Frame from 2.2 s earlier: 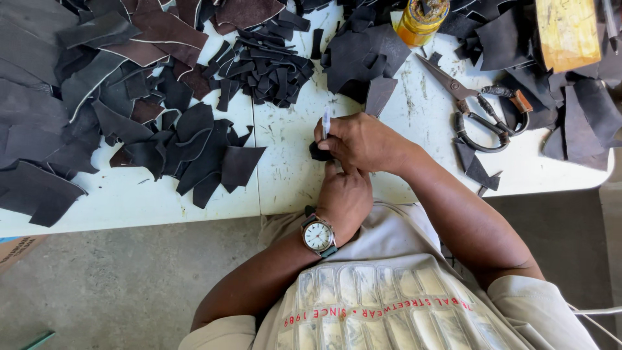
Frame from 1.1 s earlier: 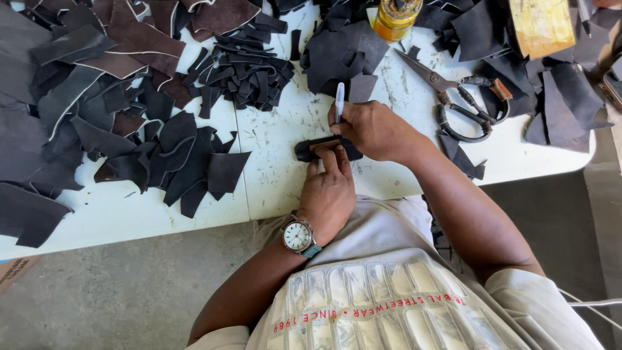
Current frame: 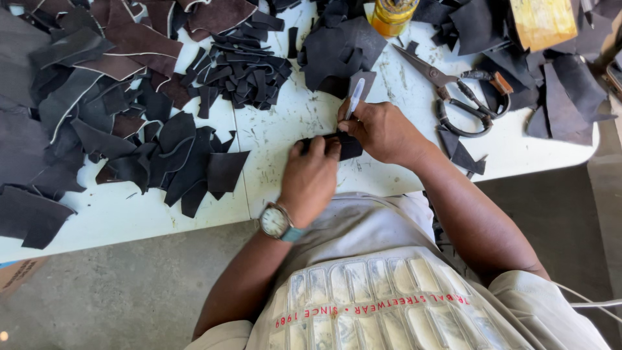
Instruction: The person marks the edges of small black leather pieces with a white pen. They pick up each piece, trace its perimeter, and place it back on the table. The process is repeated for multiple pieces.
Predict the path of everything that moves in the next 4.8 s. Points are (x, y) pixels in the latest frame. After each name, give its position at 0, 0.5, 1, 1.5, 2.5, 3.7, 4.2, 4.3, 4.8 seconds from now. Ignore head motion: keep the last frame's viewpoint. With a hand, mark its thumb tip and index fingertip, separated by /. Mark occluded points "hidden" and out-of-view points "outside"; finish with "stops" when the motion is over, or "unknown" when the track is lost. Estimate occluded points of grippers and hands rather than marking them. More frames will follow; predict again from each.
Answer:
white pen: (355, 99) (351, 115) (346, 126) (349, 122) (359, 109) (313, 110) (313, 108) (325, 101) (351, 110)
L-shaped black leather piece: (348, 147) (339, 151) (336, 153) (338, 154) (343, 150) (311, 148) (310, 147) (308, 148) (342, 148)
left hand: (329, 164)/(333, 144) (308, 148)/(333, 141) (313, 142)/(327, 138) (315, 141)/(327, 140) (316, 145)/(328, 140) (348, 178)/(338, 156) (343, 177)/(335, 144) (341, 175)/(333, 141) (323, 169)/(327, 145)
right hand: (343, 128)/(342, 122) (340, 137)/(341, 130) (334, 144)/(335, 136) (338, 143)/(340, 134) (346, 131)/(346, 125) (308, 137)/(314, 130) (312, 131)/(315, 126) (320, 129)/(323, 122) (340, 133)/(341, 125)

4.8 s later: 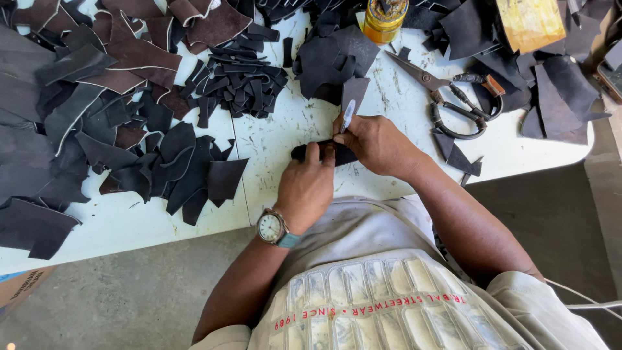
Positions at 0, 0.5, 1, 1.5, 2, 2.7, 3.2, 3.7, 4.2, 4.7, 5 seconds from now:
white pen: (348, 116) (400, 111) (390, 114) (404, 113) (411, 90) (435, 89) (434, 89) (417, 102) (342, 114) (381, 105) (402, 91)
small brown template strip: (317, 148) (311, 148) (306, 148) (372, 142) (374, 127) (395, 131) (397, 128) (385, 140) (329, 163) (356, 140) (370, 116)
L-shaped black leather piece: (341, 154) (340, 142) (340, 142) (340, 146) (320, 47) (343, 76) stops
small four-sided black leather piece: (224, 179) (224, 179) (224, 179) (224, 179) (224, 179) (224, 179) (233, 179) (282, 166) (329, 142) (324, 151) (324, 144)
left hand: (322, 175)/(326, 150) (300, 147)/(296, 143) (301, 154)/(296, 148) (325, 168)/(312, 154) (302, 58)/(287, 40) (340, 137)/(325, 105) (237, 176)/(221, 155) (284, 166)/(280, 147) (316, 164)/(311, 147) (305, 160)/(311, 152) (308, 156)/(311, 157)
right hand: (338, 139)/(339, 131) (380, 122)/(378, 122) (382, 141)/(371, 128) (383, 136)/(380, 139) (381, 117)/(378, 115) (405, 122)/(403, 119) (407, 118)/(405, 115) (393, 133)/(388, 125) (335, 151)/(337, 149) (368, 130)/(365, 133) (384, 121)/(375, 114)

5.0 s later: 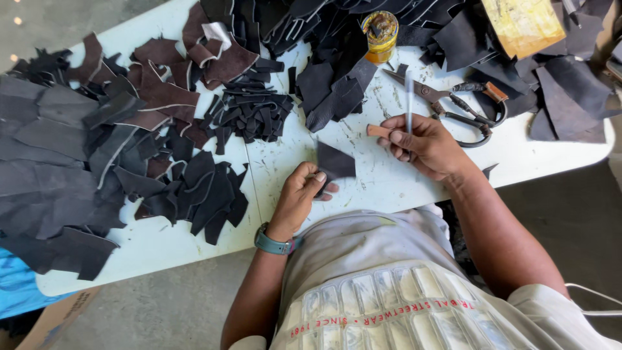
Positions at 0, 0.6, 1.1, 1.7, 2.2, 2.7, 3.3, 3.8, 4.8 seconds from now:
white pen: (409, 105) (391, 130) (347, 157) (350, 154) (366, 130) (345, 153) (334, 167) (339, 150) (370, 139)
small brown template strip: (380, 131) (361, 156) (345, 177) (344, 178) (350, 173) hidden hidden hidden (352, 173)
small four-sided black leather piece: (334, 162) (340, 171) (330, 170) (330, 169) (334, 165) (326, 173) (335, 187) (328, 178) (332, 164)
left hand: (323, 174)/(326, 175) (329, 174)/(322, 177) (328, 174)/(317, 184) (331, 181)/(329, 177) (338, 188)/(347, 173) (368, 205)/(355, 178) (376, 215)/(369, 203) (372, 207)/(361, 180) (351, 184)/(352, 181)
right hand: (394, 135)/(385, 129) (379, 157)/(379, 154) (360, 171)/(360, 164) (356, 170)/(367, 164) (358, 158)/(362, 148) (341, 172)/(336, 164) (338, 189)/(338, 184) (333, 174)/(336, 168) (360, 161)/(362, 154)

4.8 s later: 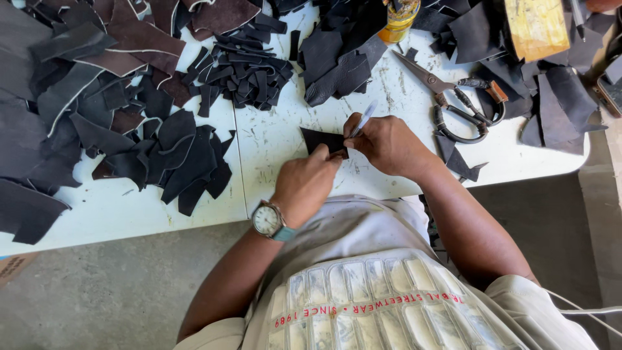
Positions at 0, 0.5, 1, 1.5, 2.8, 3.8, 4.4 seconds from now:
white pen: (362, 122) (356, 132) (353, 150) (343, 151) (366, 144) (323, 140) (320, 134)
small brown template strip: (337, 155) (334, 153) (322, 158) hidden (328, 158) hidden hidden
small four-sided black leather piece: (323, 141) (321, 140) (323, 146) (322, 147) (328, 144) (315, 157) (318, 160)
left hand: (335, 165)/(336, 163) (315, 164)/(337, 157) (319, 161)/(329, 158) (318, 159)/(325, 155) (316, 160)/(333, 153) (352, 192)/(346, 181) (358, 201)/(346, 179)
right hand: (349, 143)/(351, 136) (347, 148)/(346, 141) (334, 167)/(332, 162) (329, 165)/(328, 160) (350, 157)/(351, 150) (318, 163)/(320, 158) (315, 155)/(318, 150)

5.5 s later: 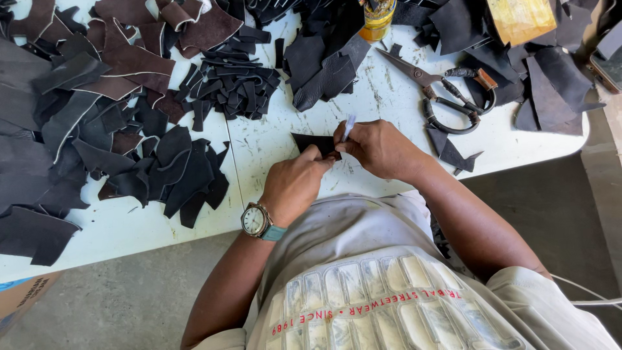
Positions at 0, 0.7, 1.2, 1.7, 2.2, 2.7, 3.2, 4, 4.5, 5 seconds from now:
white pen: (347, 129) (342, 152) (374, 117) (390, 111) (329, 178) (400, 127) (382, 126) (358, 124) (383, 108) (418, 83)
small brown template strip: (331, 156) (322, 161) (316, 164) (317, 146) (318, 146) (322, 149) (317, 150) (318, 147) (321, 143) (322, 140)
small four-sided black leather piece: (317, 144) (319, 147) (310, 150) (315, 157) (325, 157) (326, 159) (319, 160) (317, 157) (324, 152) (323, 145)
left hand: (316, 169)/(332, 160) (315, 163)/(326, 159) (307, 169)/(305, 159) (308, 147)/(303, 141) (310, 149)/(306, 146) (316, 152)/(308, 143) (307, 153)/(294, 139) (304, 148)/(291, 124) (310, 144)/(300, 123) (312, 147)/(319, 138)
right hand: (340, 149)/(340, 143) (328, 169)/(328, 160) (353, 133)/(349, 136) (367, 128)/(364, 129) (349, 211)/(331, 182) (391, 151)/(364, 140) (440, 325)/outside (342, 154)/(334, 145) (373, 124)/(354, 120) (397, 92)/(379, 102)

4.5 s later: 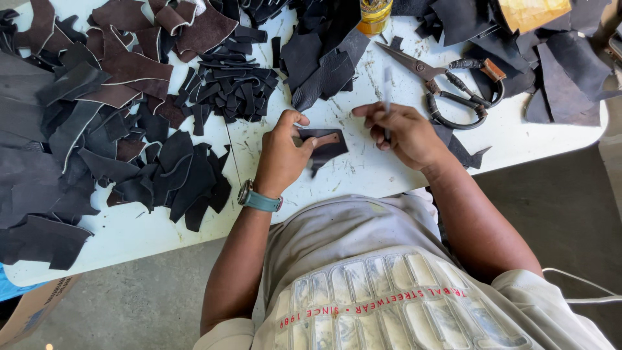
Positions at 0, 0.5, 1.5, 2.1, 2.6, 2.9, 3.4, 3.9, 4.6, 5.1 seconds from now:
white pen: (387, 102) (421, 75) (308, 114) (315, 96) (318, 101) (330, 90) (348, 87) (342, 111) (337, 123) (336, 129)
small four-sided black leather piece: (328, 149) (327, 142) (321, 146) (317, 137) (314, 131) (319, 128) (325, 130) (328, 144) (319, 152) (317, 152)
left hand: (314, 141)/(303, 121) (316, 144)/(322, 135) (351, 166)/(344, 154) (350, 161)/(336, 135) (343, 162)/(331, 134) (346, 160)/(333, 133) (332, 160)/(334, 137) (314, 143)/(330, 136) (313, 137)/(322, 133) (309, 138)/(321, 132)
right hand: (376, 118)/(358, 116) (400, 86)/(382, 96) (310, 135)/(313, 126) (311, 124)/(309, 116) (316, 123)/(320, 118) (323, 119)/(325, 112) (337, 117)/(338, 111) (337, 126)/(339, 120) (321, 141)/(320, 133) (326, 143)/(325, 135)

